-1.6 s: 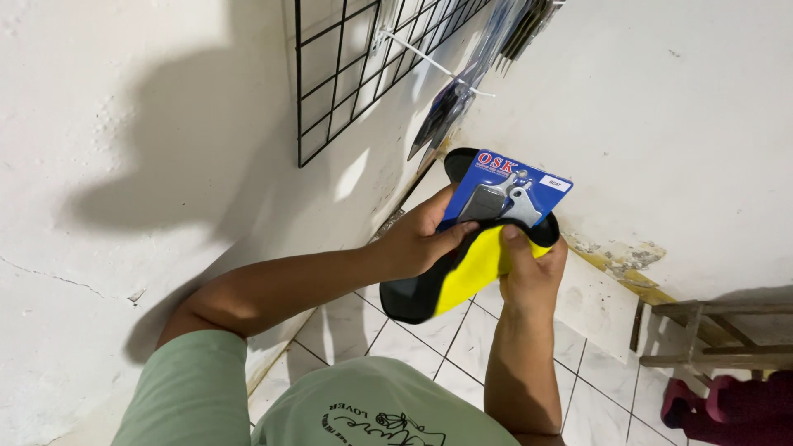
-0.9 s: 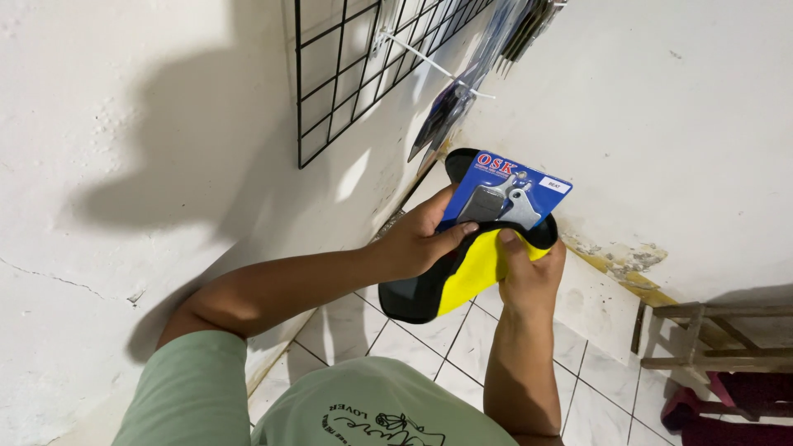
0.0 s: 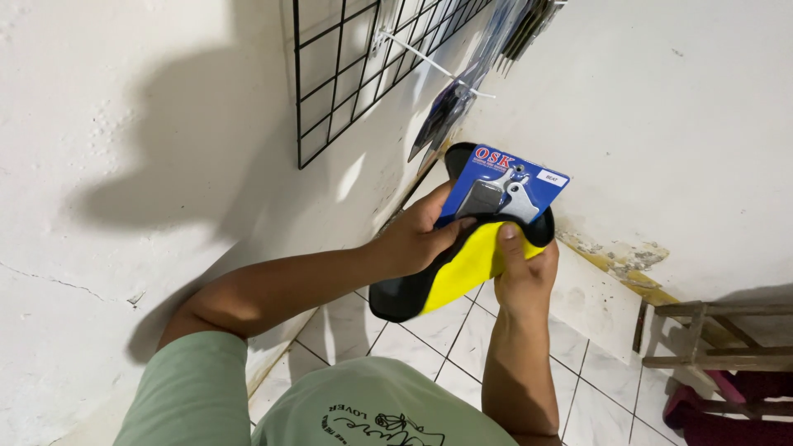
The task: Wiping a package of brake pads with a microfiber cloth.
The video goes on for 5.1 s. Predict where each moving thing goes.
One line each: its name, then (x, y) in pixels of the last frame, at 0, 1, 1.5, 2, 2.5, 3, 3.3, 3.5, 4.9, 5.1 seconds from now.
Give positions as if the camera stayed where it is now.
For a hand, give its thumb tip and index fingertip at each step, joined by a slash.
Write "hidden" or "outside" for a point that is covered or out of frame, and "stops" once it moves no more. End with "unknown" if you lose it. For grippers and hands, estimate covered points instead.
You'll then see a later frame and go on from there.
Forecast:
blue OSK brake pad package: (494, 202) (507, 221) (508, 226) (509, 223) (505, 214) (507, 214) (506, 215) (507, 219) (514, 233) (515, 235)
yellow and gray microfiber cloth: (468, 256) (496, 248) (498, 255) (497, 256) (490, 261) (492, 263) (486, 266) (488, 267) (500, 263) (501, 264)
left hand: (467, 223)/(481, 184) (472, 246)/(487, 221) (472, 252)/(484, 228) (474, 251)/(488, 218) (477, 238)/(490, 214) (480, 241)/(493, 215) (479, 241)/(495, 208) (476, 250)/(490, 216) (477, 266)/(491, 237) (478, 267)/(488, 241)
right hand: (510, 223)/(513, 213) (514, 225)/(536, 212) (508, 232)/(539, 215) (514, 229)/(544, 214) (486, 248)/(578, 183) (492, 247)/(578, 184) (503, 244)/(574, 185) (501, 243)/(555, 197) (526, 235)/(547, 223) (526, 237)/(545, 225)

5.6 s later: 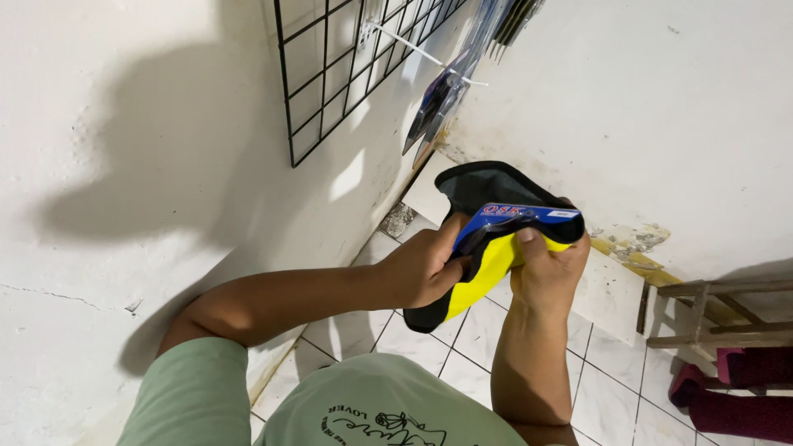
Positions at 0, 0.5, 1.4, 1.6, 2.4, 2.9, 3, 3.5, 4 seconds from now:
yellow and gray microfiber cloth: (493, 256) (502, 244) (505, 245) (510, 247) (514, 253) (503, 248) stops
left hand: (465, 263)/(474, 238) (462, 263)/(474, 238) (459, 260)/(476, 227) (467, 258)/(485, 217) (468, 254)/(483, 211) (459, 268)/(475, 234) (454, 262)/(472, 234) (465, 261)/(480, 237) (464, 251)/(484, 209)
right hand: (517, 229)/(537, 219) (530, 219)/(554, 213) (532, 209)/(547, 199) (547, 207)/(556, 186) (537, 227)/(546, 224) (505, 226)/(537, 213) (509, 225)/(538, 215) (539, 222)/(546, 215) (546, 223)/(542, 218)

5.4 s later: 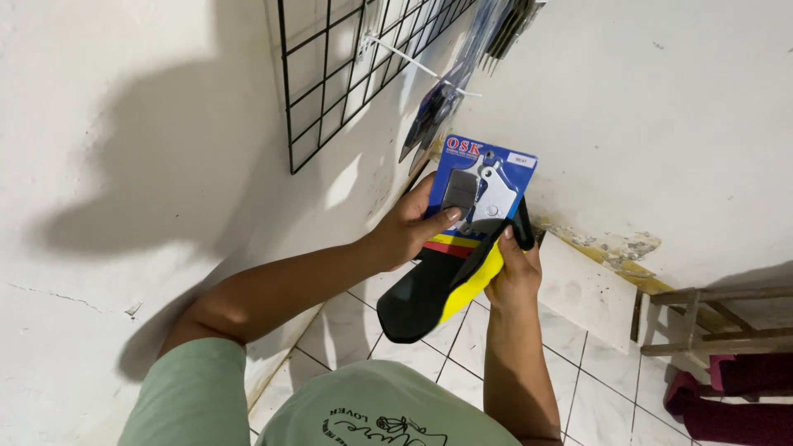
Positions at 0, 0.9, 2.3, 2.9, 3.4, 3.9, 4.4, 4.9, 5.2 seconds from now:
yellow and gray microfiber cloth: (465, 274) (452, 260) (460, 264) (461, 256) (454, 262) (454, 267) (469, 280) (468, 279) (451, 268)
left hand: (455, 215)/(465, 178) (459, 220)/(472, 189) (451, 200)/(480, 193) (447, 208)/(486, 204) (449, 211)/(483, 202) (451, 202)/(485, 205) (448, 193)/(473, 209) (450, 198)/(478, 210) (450, 195)/(471, 221)
right hand: (510, 228)/(499, 222) (463, 227)/(483, 208) (477, 220)/(492, 199) (425, 257)/(493, 195) (426, 238)/(499, 186) (434, 236)/(493, 198) (485, 245)/(491, 233) (463, 244)/(487, 229) (427, 245)/(496, 199)

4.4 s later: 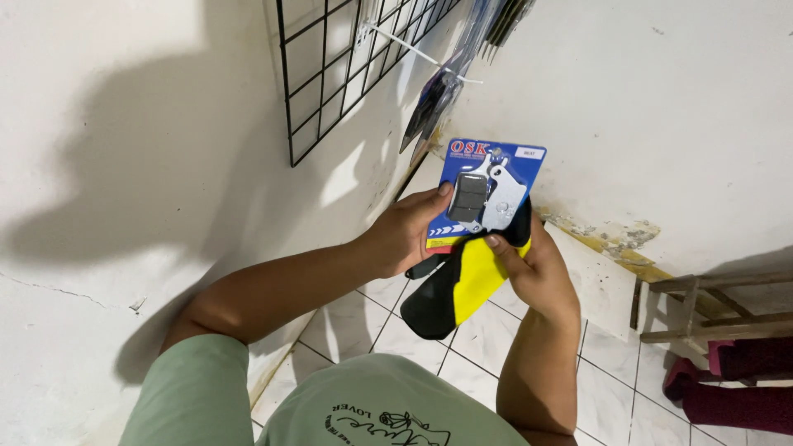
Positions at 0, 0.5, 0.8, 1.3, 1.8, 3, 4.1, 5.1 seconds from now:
yellow and gray microfiber cloth: (471, 273) (470, 271) (452, 261) (453, 257) (457, 253) (462, 262) (465, 268) (454, 263)
left hand: (449, 185)/(475, 201) (452, 190)/(480, 202) (452, 187)/(474, 214) (452, 207)/(488, 196) (450, 201)/(488, 194) (465, 184)/(482, 180) (445, 188)/(473, 202) (440, 203)/(458, 201)
right hand: (487, 237)/(493, 225) (464, 236)/(489, 221) (428, 238)/(497, 190) (421, 252)/(497, 178) (425, 254)/(509, 173) (464, 221)/(489, 198) (454, 240)/(484, 206) (420, 256)/(515, 177)

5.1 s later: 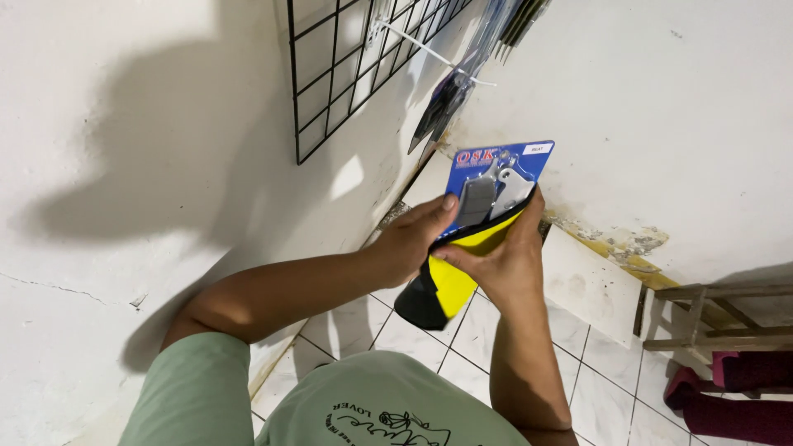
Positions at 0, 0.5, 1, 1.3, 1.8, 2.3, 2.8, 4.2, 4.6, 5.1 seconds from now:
blue OSK brake pad package: (492, 196) (487, 196) (481, 196) (481, 195) (479, 198) (480, 207) (487, 224) (496, 178) (501, 189) (501, 213)
yellow and gray microfiber cloth: (458, 264) (462, 264) (468, 274) (464, 267) (473, 275) (475, 281) (495, 264) (463, 248) (474, 261) (503, 244)
left hand: (446, 203)/(463, 201) (449, 187)/(478, 205) (441, 181)/(470, 196) (442, 181)/(473, 198) (437, 187)/(464, 201) (443, 188)/(465, 209) (454, 208)/(473, 218) (462, 202)/(461, 157) (472, 217)/(470, 171) (473, 236)/(477, 197)
right hand: (425, 257)/(522, 178) (458, 223)/(494, 206) (471, 233)/(487, 218) (476, 229)/(488, 218) (489, 235)/(491, 234) (509, 233)/(500, 252) (545, 205)/(522, 232) (530, 201)/(522, 207) (551, 206)/(531, 217) (560, 199)/(554, 211)

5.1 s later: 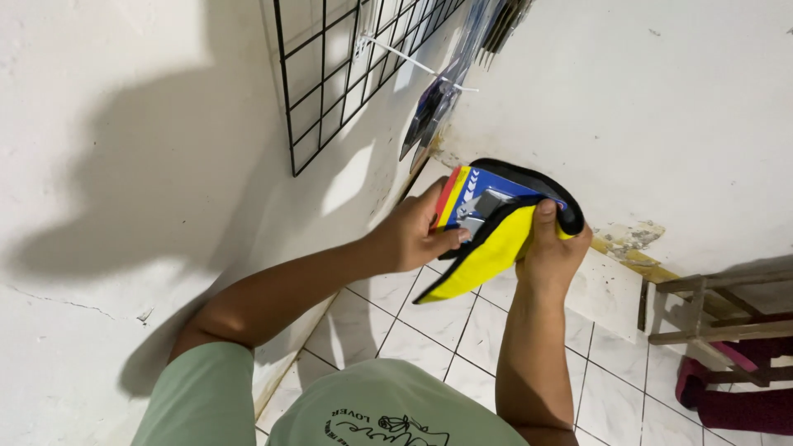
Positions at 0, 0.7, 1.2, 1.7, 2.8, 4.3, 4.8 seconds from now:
blue OSK brake pad package: (489, 212) (488, 211) (484, 201) (479, 221) (480, 225) (481, 210) (482, 208)
yellow and gray microfiber cloth: (494, 243) (489, 251) (484, 266) (470, 273) (471, 266) (463, 266) (462, 271)
left hand: (463, 236)/(466, 198) (463, 234)/(470, 194) (454, 210)/(461, 147) (456, 209)/(471, 162) (456, 219)/(458, 141) (458, 206)/(429, 116) (459, 220)/(445, 142)
right hand: (548, 196)/(542, 209) (545, 207)/(544, 212) (538, 218)/(533, 233) (504, 224)/(500, 245) (515, 218)/(506, 240) (467, 231)/(489, 220) (474, 228)/(496, 216)

